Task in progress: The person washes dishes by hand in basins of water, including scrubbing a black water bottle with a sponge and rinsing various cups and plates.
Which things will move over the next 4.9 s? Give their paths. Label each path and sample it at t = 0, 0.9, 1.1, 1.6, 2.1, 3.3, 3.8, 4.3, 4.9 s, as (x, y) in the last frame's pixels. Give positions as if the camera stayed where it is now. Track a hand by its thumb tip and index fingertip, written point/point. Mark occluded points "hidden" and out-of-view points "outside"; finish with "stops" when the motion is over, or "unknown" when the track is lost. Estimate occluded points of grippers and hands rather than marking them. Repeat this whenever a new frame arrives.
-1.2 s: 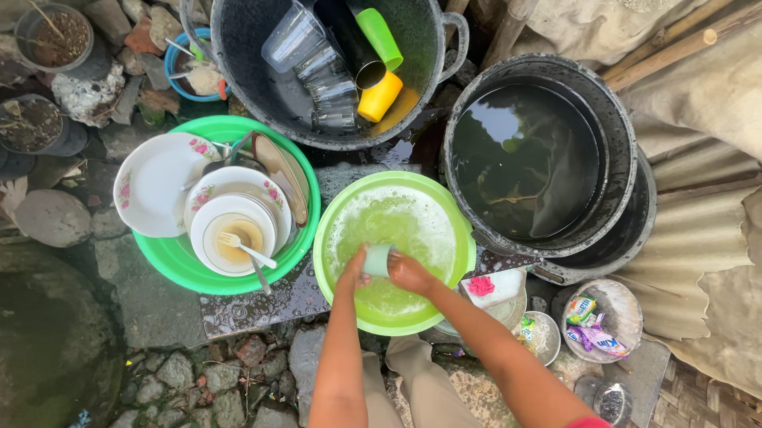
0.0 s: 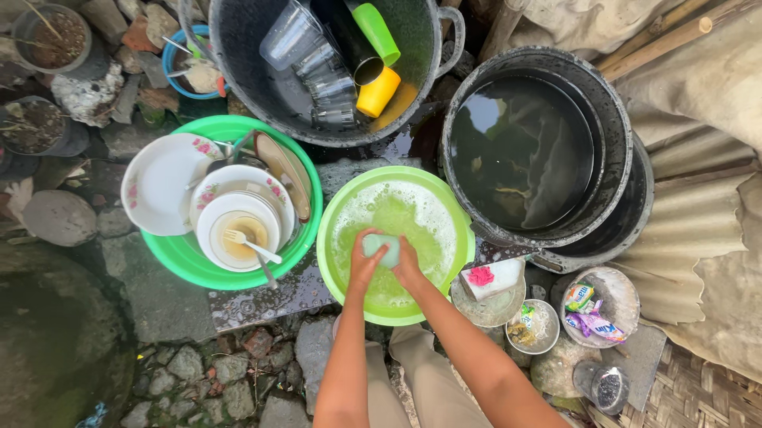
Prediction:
pale mint green plastic cup: (381, 248) (480, 200) (527, 169) (503, 175) (507, 178) (503, 168) (517, 171) (566, 133) (504, 191)
left hand: (388, 247)/(373, 229) (478, 224)/(459, 181) (495, 188)/(520, 152) (479, 199)/(479, 174) (481, 202)/(492, 174) (484, 157)/(483, 179) (514, 187)/(511, 162) (553, 160)/(558, 121) (460, 191)/(454, 166)
right hand: (400, 232)/(388, 235) (469, 226)/(460, 220) (515, 205)/(512, 192) (500, 179)/(501, 179) (496, 191)/(493, 188) (499, 184)/(500, 177) (519, 175)/(512, 175) (567, 157)/(554, 154) (529, 185)/(516, 187)

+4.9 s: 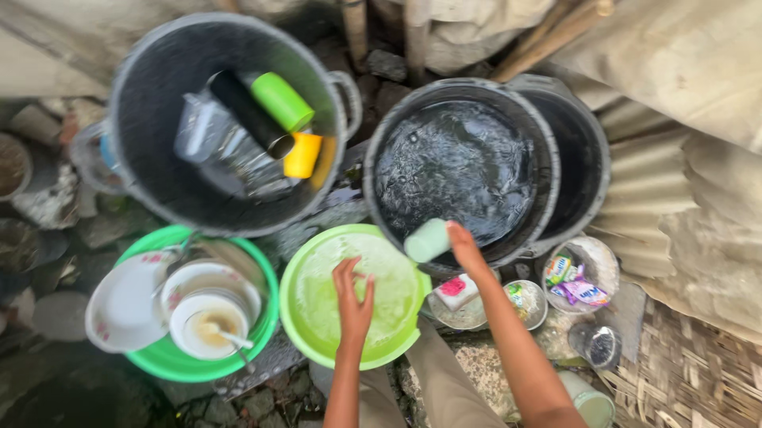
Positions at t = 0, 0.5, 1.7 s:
pale mint green plastic cup: (429, 240) (394, 228) (194, 193)
left hand: (373, 277)/(360, 257) (248, 370)/(242, 360) (182, 349)/(174, 346)
right hand: (455, 221)/(446, 221) (422, 218)/(413, 222) (377, 295)/(374, 282)

